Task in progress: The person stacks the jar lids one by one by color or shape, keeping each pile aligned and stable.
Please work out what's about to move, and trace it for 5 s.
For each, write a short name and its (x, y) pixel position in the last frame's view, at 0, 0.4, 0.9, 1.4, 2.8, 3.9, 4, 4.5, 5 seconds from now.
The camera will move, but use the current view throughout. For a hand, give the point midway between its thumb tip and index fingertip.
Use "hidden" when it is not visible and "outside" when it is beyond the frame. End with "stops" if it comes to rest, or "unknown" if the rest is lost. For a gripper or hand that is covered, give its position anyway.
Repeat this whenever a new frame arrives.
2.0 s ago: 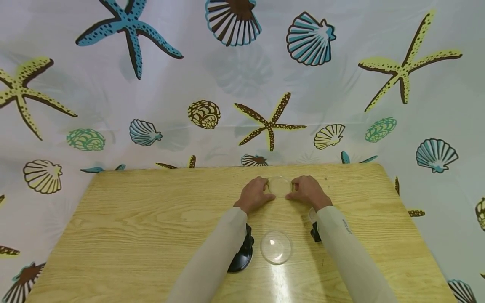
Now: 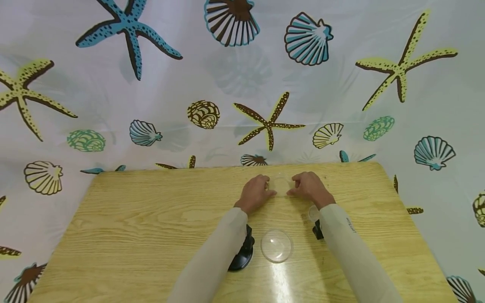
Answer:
medium clear plastic lid: (281, 183) (281, 183) (281, 183) (281, 184) (279, 193) (280, 207) (280, 208) (280, 214) (280, 219)
left hand: (258, 183) (257, 184) (257, 182) (257, 184) (255, 193) (254, 208) (254, 208) (254, 215) (253, 218)
right hand: (272, 182) (272, 182) (272, 183) (272, 183) (271, 191) (272, 203) (272, 204) (272, 210) (271, 214)

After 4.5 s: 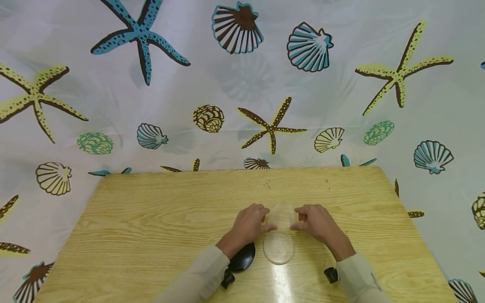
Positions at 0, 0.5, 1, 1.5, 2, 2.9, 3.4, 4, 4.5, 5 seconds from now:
medium clear plastic lid: (283, 216) (282, 221) (282, 223) (281, 227) (280, 231) (280, 239) (279, 242) stops
left hand: (257, 217) (256, 219) (256, 221) (255, 224) (254, 227) (255, 232) (255, 236) stops
right hand: (275, 212) (274, 216) (274, 218) (273, 222) (272, 226) (272, 234) (272, 237) (272, 241) stops

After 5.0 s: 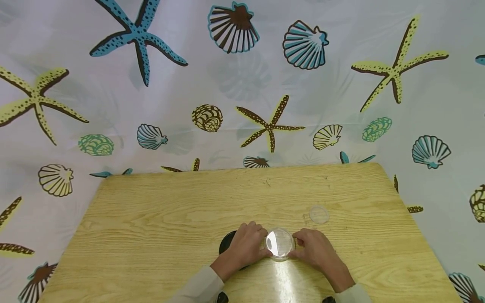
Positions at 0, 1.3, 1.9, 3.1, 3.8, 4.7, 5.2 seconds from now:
left hand: (254, 236) (252, 239) (253, 239) (262, 222) (272, 214) (276, 205) (281, 204)
right hand: (273, 240) (272, 238) (273, 238) (279, 229) (287, 217) (295, 209) (302, 207)

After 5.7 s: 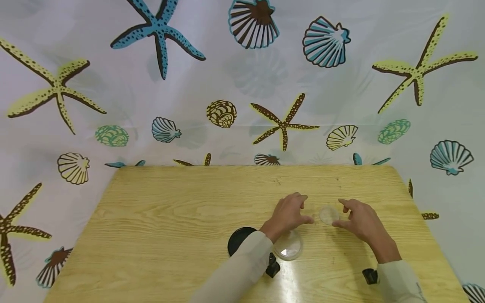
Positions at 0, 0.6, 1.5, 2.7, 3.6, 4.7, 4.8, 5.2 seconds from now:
left hand: (291, 203) (299, 203) (297, 206) (298, 212) stops

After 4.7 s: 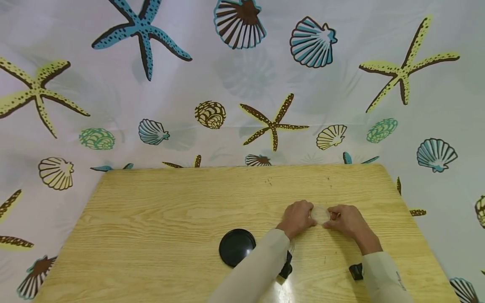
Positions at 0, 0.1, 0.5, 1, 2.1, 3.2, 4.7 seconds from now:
small clear plastic lid: (320, 215) (320, 215) (320, 215) (320, 215) (319, 215) (318, 213) (308, 214)
left hand: (293, 213) (293, 213) (293, 214) (292, 213) (293, 209) (291, 210) (284, 209)

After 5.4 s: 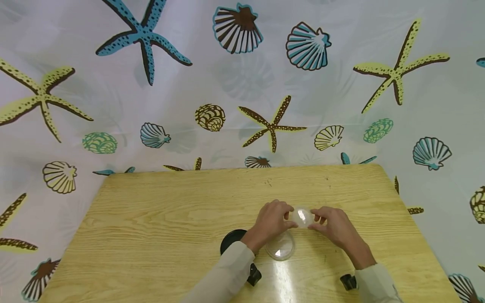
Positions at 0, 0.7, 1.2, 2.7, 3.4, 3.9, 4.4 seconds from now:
small clear plastic lid: (302, 217) (296, 220) (291, 222) (284, 235) (283, 238) stops
left hand: (277, 213) (271, 214) (267, 217) (262, 228) (260, 231) stops
right hand: (291, 213) (284, 214) (279, 218) (274, 229) (272, 232) stops

